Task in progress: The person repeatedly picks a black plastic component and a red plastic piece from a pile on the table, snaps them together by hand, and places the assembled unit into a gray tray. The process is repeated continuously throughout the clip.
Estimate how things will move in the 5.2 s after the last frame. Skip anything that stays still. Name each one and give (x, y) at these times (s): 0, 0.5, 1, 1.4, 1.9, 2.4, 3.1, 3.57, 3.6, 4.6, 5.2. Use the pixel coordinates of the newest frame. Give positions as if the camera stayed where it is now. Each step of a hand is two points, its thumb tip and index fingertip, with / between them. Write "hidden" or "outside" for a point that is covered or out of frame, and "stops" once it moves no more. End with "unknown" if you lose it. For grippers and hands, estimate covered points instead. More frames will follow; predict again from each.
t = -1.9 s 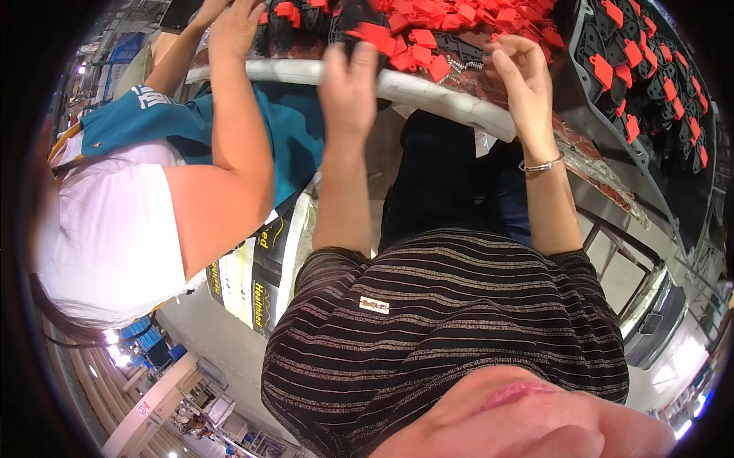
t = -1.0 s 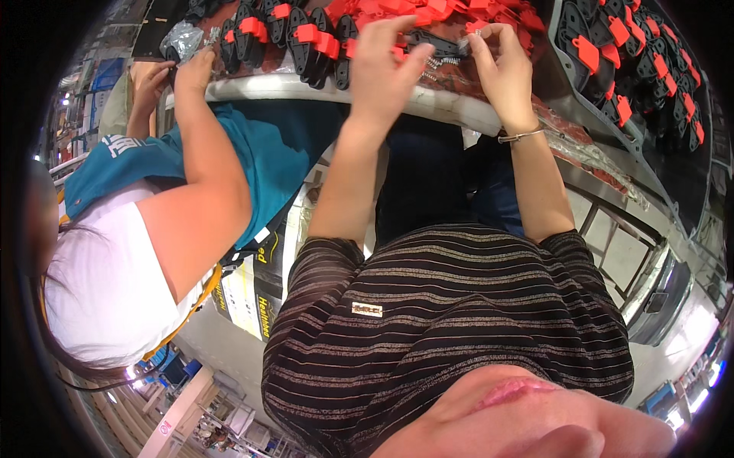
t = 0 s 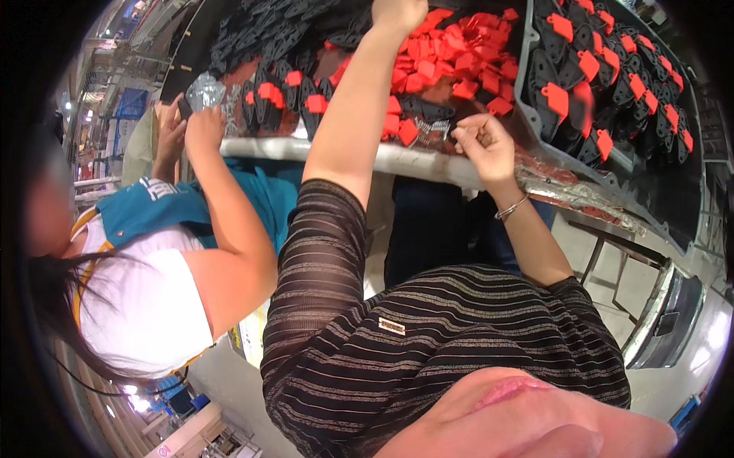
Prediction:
black and red latch assembly: (312, 108) (312, 108) (312, 108) (312, 108) (312, 108) (312, 108) (312, 108) (312, 108) (312, 108) (312, 108) (320, 95)
black plastic oval plate: hidden (397, 18) (423, 142) (429, 157) (419, 173) (391, 149) (396, 153) (420, 161) (422, 162) (364, 126) (356, 113)
red plastic tab: hidden hidden hidden hidden hidden (469, 73) (435, 144) (445, 169) (448, 171) (376, 127) (365, 97)
small metal spring: (454, 133) (447, 133) (437, 139) (428, 144) (417, 149) (408, 153) (413, 149) (434, 172) (436, 173) hidden hidden
left hand: outside (408, 5)/(407, 1) (428, 147)/(428, 125) (434, 166)/(430, 141) (392, 166)/(401, 142) (394, 148)/(391, 139) (406, 153)/(395, 137) (426, 166)/(421, 145) (432, 168)/(428, 146) (330, 125)/(333, 108) (325, 94)/(319, 95)
right hand: (459, 132)/(462, 126) (457, 129)/(457, 122) (448, 143)/(444, 136) (442, 163)/(440, 156) (440, 164)/(430, 158) (470, 78)/(472, 63) (435, 153)/(433, 134) (450, 139)/(448, 112) (449, 137)/(441, 108) (372, 139)/(374, 125) (354, 107)/(366, 81)

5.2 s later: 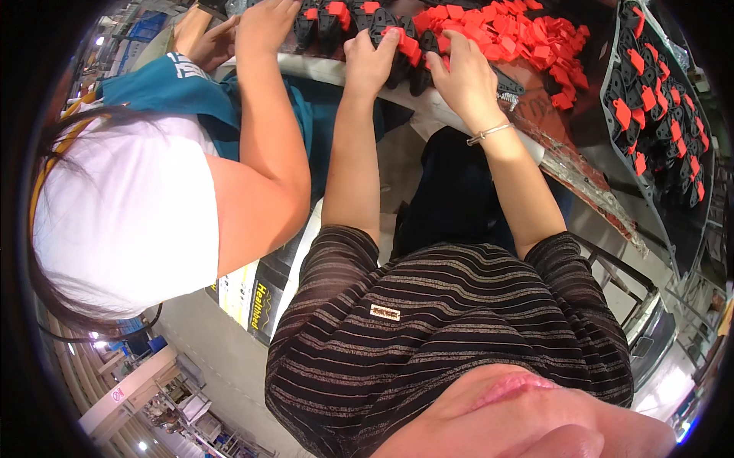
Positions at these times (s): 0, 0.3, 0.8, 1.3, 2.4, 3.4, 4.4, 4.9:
stack of black and red latch assemblies: (407, 49) (413, 48) (419, 50) (468, 69) (715, 279) (685, 199) (665, 193) (647, 178)
left hand: (395, 34)/(381, 34) (402, 35)/(389, 33) (410, 33)/(404, 28) (450, 63)/(458, 44) (576, 140)/(544, 56) (505, 108)/(508, 80) (503, 112)/(505, 86) (503, 115)/(505, 90)
right hand: (428, 54)/(445, 34) (428, 55)/(440, 36) (444, 49)/(446, 29) (480, 64)/(499, 39) (717, 240)/(709, 192) (685, 186)/(676, 185) (665, 178)/(656, 179) (649, 171)/(638, 180)

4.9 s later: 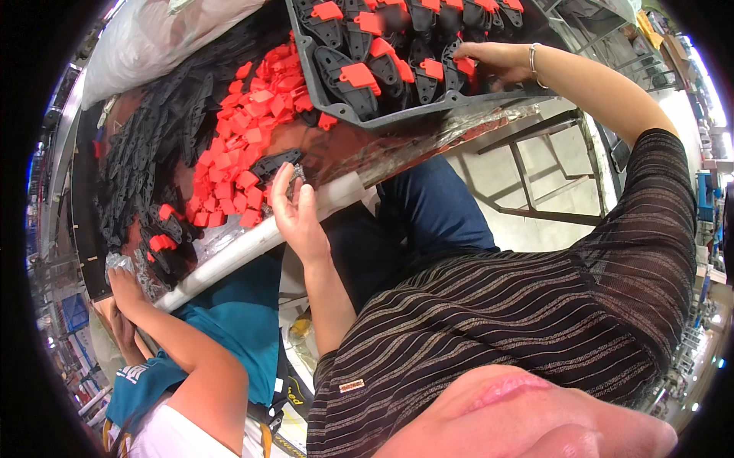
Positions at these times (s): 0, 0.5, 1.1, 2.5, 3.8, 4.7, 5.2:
small metal spring: hidden hidden hidden (284, 162) (306, 160) (313, 154) (305, 158)
left hand: (306, 187)/(288, 168) (286, 198)/(271, 181) (276, 218)/(261, 208) (272, 152)/(276, 152) (307, 169)/(303, 170) (218, 119)/(207, 117) (218, 129)/(213, 127)
right hand: (459, 55)/(462, 71) (462, 43)/(466, 37) (297, 165)/(296, 154) (290, 162)/(289, 156) (300, 153)/(316, 164) (317, 155)/(318, 147) (312, 156)/(306, 150)

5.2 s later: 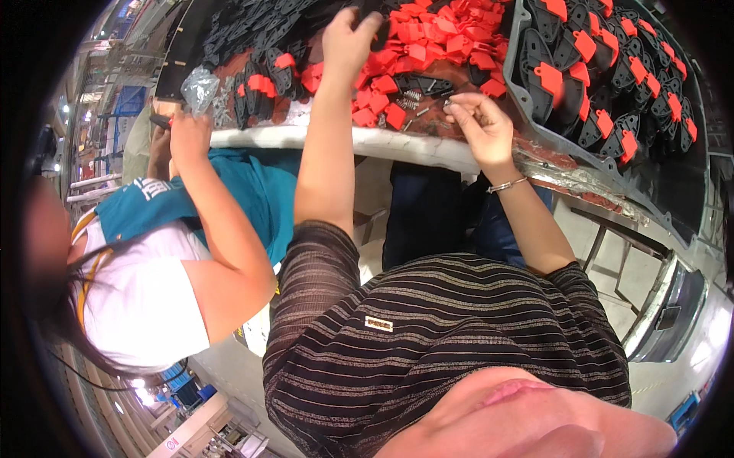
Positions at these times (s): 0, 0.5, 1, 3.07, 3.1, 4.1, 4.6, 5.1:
black plastic oval plate: (369, 23) (396, 152) (391, 165) (356, 150) (358, 149) (384, 136) (393, 137) (419, 146)
red plastic tab: hidden hidden hidden (410, 59) (415, 59) (421, 116) (424, 127) (434, 145)
small metal spring: (447, 104) (415, 139) (409, 149) (376, 136) (378, 135) (400, 114) hidden hidden
left hand: (384, 26)/(379, 21) (406, 150)/(409, 128) (403, 162)/(405, 139) (365, 137)/(361, 129) (367, 137)/(363, 128) (399, 124)/(391, 108) (408, 133)/(402, 109) (433, 151)/(420, 114)
right hand: (455, 107)/(453, 98) (424, 140)/(420, 130) (419, 155)/(418, 149) (412, 55)/(414, 32) (416, 55)/(418, 32) (421, 125)/(427, 112) (421, 121)/(424, 112) (428, 103)/(412, 105)

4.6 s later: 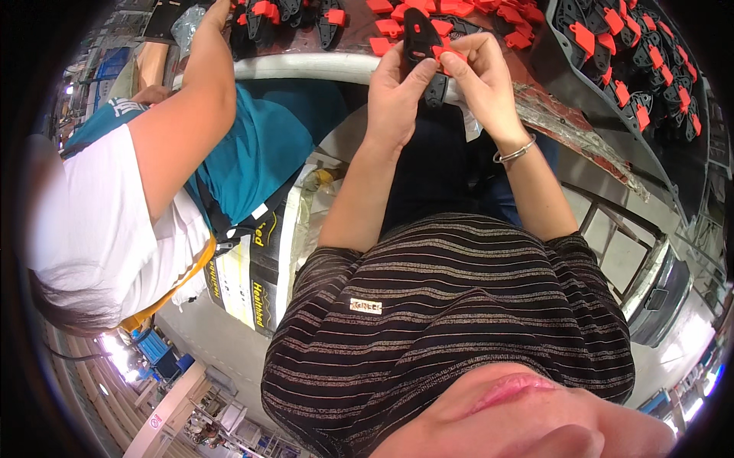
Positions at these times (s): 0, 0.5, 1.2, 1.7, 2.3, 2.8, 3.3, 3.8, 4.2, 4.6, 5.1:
black plastic oval plate: (424, 56) (454, 69) (349, 26) hidden hidden (353, 32) stops
red plastic tab: (450, 58) (458, 79) (359, 34) hidden hidden (363, 29) stops
black plastic oval plate: hidden hidden hidden hidden outside (431, 52) (426, 59) (384, 49) (402, 45) (426, 58) (418, 59)
red plastic tab: hidden hidden hidden hidden hidden hidden hidden (436, 30) (445, 47) (449, 59) (444, 63)
small metal spring: hidden hidden hidden hidden (478, 51) (454, 49) (440, 61) (396, 44) (417, 40) hidden hidden
left hand: (433, 62)/(427, 40) (457, 84)/(443, 49) (363, 31)/(338, 15) outside outside (437, 56)/(440, 50) (435, 69)/(430, 58) (389, 49)/(388, 40) (410, 49)/(406, 35) (432, 63)/(429, 45) (433, 61)/(433, 44)
right hand: (450, 51)/(452, 45) (462, 32)/(441, 34) (484, 68)/(493, 65) (487, 80)/(486, 73) (485, 52)/(482, 47) (460, 52)/(456, 46) (446, 60)/(443, 57) (429, 26)/(435, 11) (432, 45)/(431, 35) (453, 40)/(443, 23) (469, 45)/(462, 19)

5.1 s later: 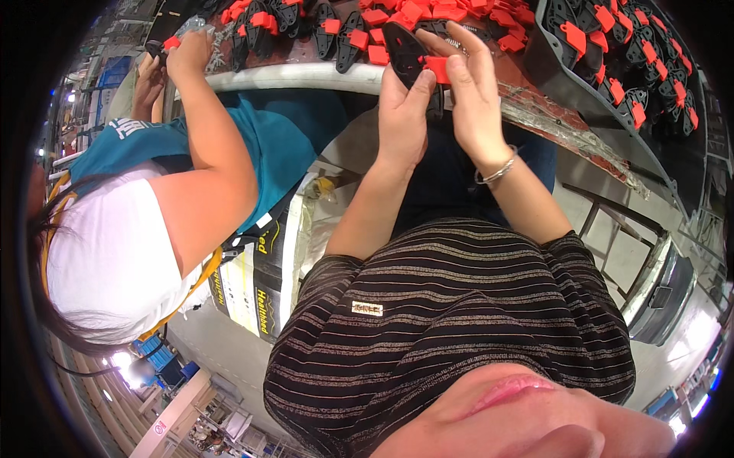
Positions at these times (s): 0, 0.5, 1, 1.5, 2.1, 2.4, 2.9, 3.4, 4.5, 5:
black plastic oval plate: (413, 66) (443, 69) (415, 48) (404, 51) (404, 49) (402, 52) (400, 51) (421, 60) (438, 64) (348, 28)
red plastic tab: (438, 70) (463, 96) (438, 54) (442, 58) (441, 65) (445, 62) (441, 64) (454, 71) (442, 73) (358, 38)
left hand: (427, 69)/(427, 51) (458, 85)/(443, 48) (453, 68)/(427, 47) (429, 51)/(420, 39) (411, 48)/(404, 44) (411, 50)/(401, 43) (410, 49)/(401, 40) (434, 67)/(427, 51) (445, 77)/(427, 43) (354, 33)/(330, 18)
right hand: (461, 51)/(454, 25) (472, 31)/(438, 24) (458, 43)/(438, 38) (452, 62)/(436, 44) (445, 69)/(441, 53) (451, 69)/(446, 53) (443, 73)/(442, 56) (465, 33)/(449, 7) (443, 34)/(432, 21) (489, 57)/(490, 54)

